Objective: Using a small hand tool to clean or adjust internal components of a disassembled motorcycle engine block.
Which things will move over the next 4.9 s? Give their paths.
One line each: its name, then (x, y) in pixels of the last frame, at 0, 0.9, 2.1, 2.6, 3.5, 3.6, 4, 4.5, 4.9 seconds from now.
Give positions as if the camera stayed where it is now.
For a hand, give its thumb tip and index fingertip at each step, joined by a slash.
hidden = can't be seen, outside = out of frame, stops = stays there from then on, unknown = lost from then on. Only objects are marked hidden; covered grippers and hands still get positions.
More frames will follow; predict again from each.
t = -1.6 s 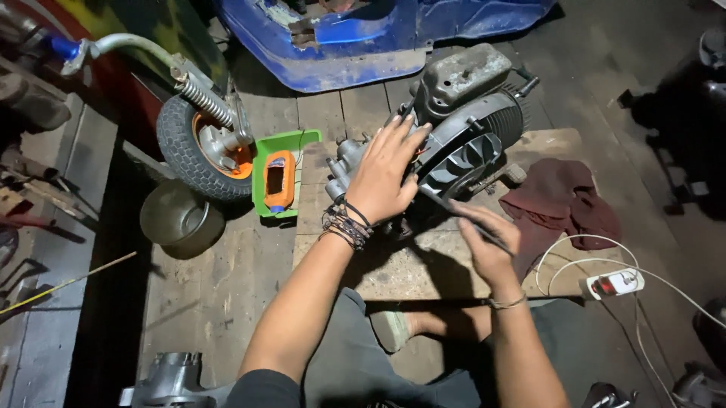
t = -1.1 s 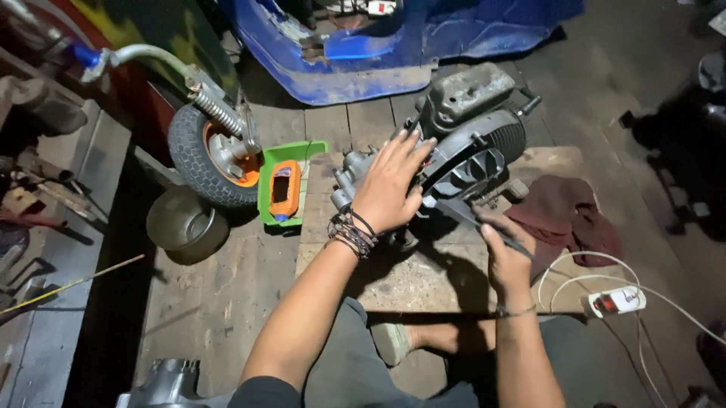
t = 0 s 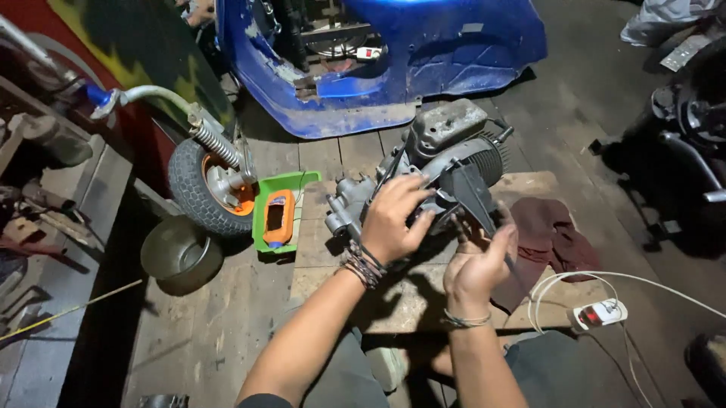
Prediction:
flat dark metal file: (476, 204) (413, 182) (426, 214) (423, 215) (438, 211) (428, 207) (437, 208) (444, 216) (431, 215)
left hand: (435, 211)/(433, 193) (403, 201)/(408, 201) (407, 214)/(403, 211) (403, 221)/(396, 219) (419, 216)/(412, 219) (408, 214)/(399, 215) (418, 216)/(410, 215) (422, 217)/(417, 222) (412, 222)/(401, 227)
right hand: (514, 225)/(500, 207) (479, 207)/(513, 179) (473, 195)/(480, 170) stops

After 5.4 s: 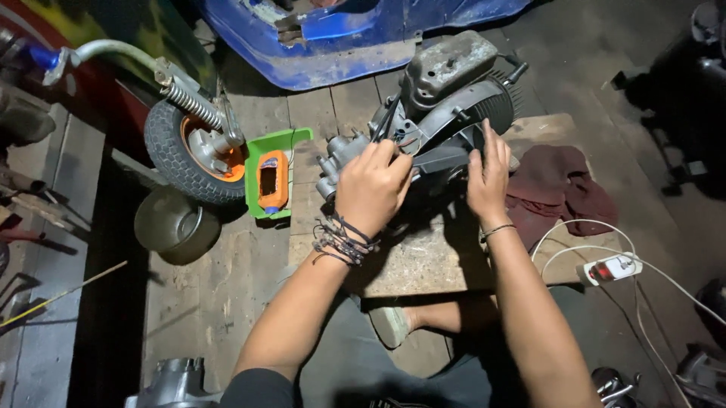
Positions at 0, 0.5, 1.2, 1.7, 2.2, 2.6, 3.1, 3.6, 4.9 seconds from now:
flat dark metal file: (433, 161) (417, 170) (418, 182) (400, 181) (401, 174) (420, 176) (428, 175) (413, 171) (433, 173)
left hand: (411, 167)/(400, 170) (394, 178)/(381, 185) (395, 186)/(385, 189) (378, 187)/(370, 188) (376, 181)/(368, 180) (396, 180)/(387, 181) (402, 178)/(397, 179) (389, 179)/(377, 179) (406, 173)/(404, 178)
right hand: (475, 151)/(486, 120) (467, 154)/(476, 122) (457, 163)/(452, 135) (458, 162)/(452, 136) (472, 162)/(480, 123) (469, 163)/(475, 127) (470, 164)/(474, 128) (471, 163)/(464, 130) (465, 159)/(461, 130)

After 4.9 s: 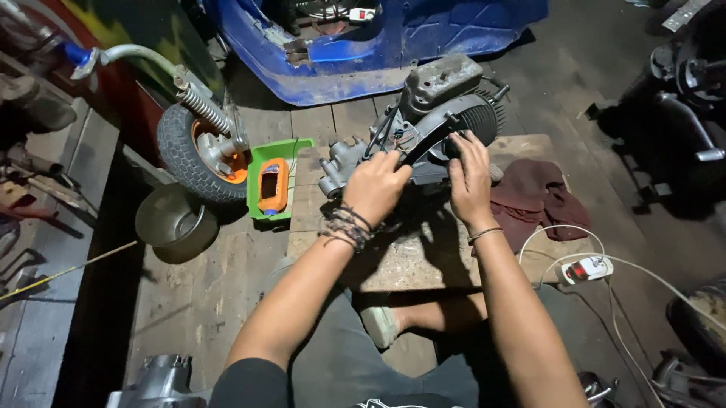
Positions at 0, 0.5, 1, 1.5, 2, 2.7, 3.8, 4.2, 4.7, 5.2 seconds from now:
flat dark metal file: (425, 173) (425, 173) (390, 175) (427, 161) (426, 166) (412, 183) (491, 166) (467, 181) (447, 186) (451, 190)
left hand: (402, 172)/(400, 177) (403, 170)/(396, 175) (373, 180)/(361, 182) (403, 165)/(398, 168) (403, 167)/(398, 173) (389, 187)/(384, 185) (418, 174)/(416, 154) (421, 165)/(417, 147) (414, 157)/(402, 115) (411, 168)/(401, 129)
right hand: (454, 160)/(451, 136) (463, 158)/(452, 135) (468, 154)/(477, 127) (480, 156)/(469, 134) (476, 160)/(462, 137) (471, 162)/(463, 139) (479, 181)/(483, 175) (468, 192)/(467, 183) (460, 203)/(453, 184) (457, 201)/(460, 178)

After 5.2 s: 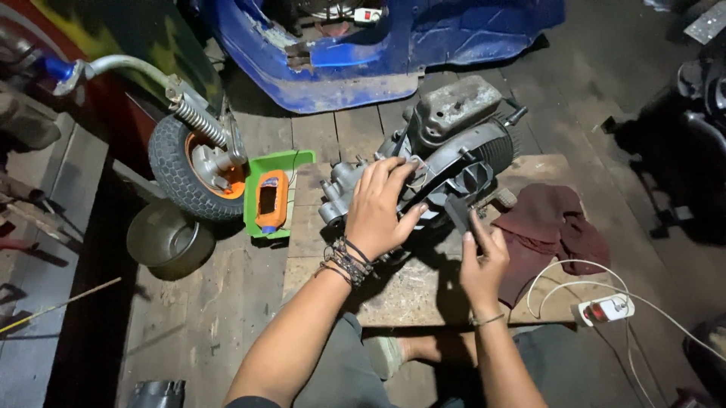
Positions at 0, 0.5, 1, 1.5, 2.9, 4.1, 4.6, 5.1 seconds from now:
flat dark metal file: (465, 224) (456, 218) (458, 217) (453, 228) (482, 218) (481, 208) (485, 216) (475, 214)
left hand: (423, 207)/(414, 165) (424, 211)/(416, 167) (426, 212)/(422, 164) (425, 211)/(425, 156) (410, 207)/(426, 159) (423, 211)/(427, 161) (434, 206)/(423, 142) (426, 212)/(428, 145)
right hand: (471, 236)/(475, 212) (464, 231)/(466, 211) (464, 231)/(466, 210) (461, 236)/(461, 216) (488, 233)/(480, 216) (495, 226)/(487, 206) (500, 235)/(495, 216) (489, 231)/(482, 213)

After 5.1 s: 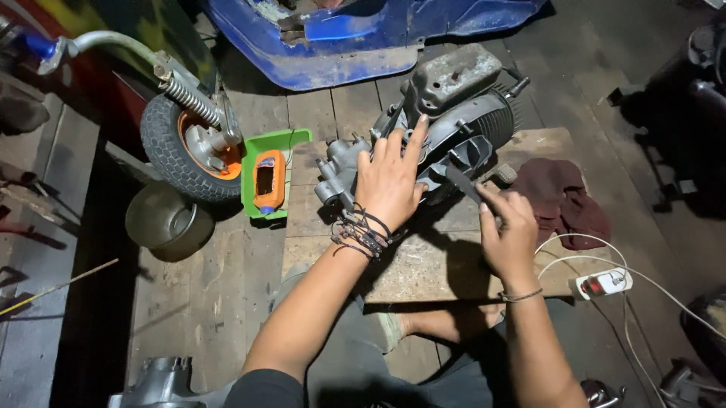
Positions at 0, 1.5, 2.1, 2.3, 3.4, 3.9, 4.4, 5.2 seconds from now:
left hand: (421, 189)/(422, 118) (410, 199)/(425, 128) (411, 200)/(423, 130) (423, 196)/(418, 125) (418, 191)/(419, 126) stops
right hand: (484, 207)/(477, 189) (496, 212)/(489, 193) (489, 211)/(481, 197) (482, 215)/(473, 202) (475, 215)/(468, 203) (469, 213)/(460, 199) (473, 212)/(467, 193) (475, 211)/(468, 195)

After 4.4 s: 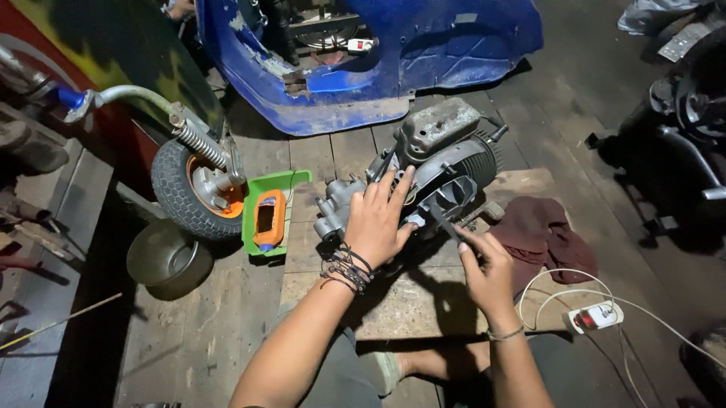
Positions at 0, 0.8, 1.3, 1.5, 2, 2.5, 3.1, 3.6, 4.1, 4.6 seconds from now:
flat dark metal file: (451, 230) (457, 231) (463, 233) (455, 244) (453, 232) (460, 225) (465, 217) (466, 210) (456, 223) (458, 218)
right hand: (463, 246)/(457, 229) (466, 245)/(458, 230) (470, 244)/(464, 234) (459, 250)/(453, 241) (459, 246)/(454, 230) (472, 241)/(464, 227) (476, 233)/(467, 217) (480, 221)/(472, 210) (473, 232)/(464, 224) (475, 235)/(465, 219)

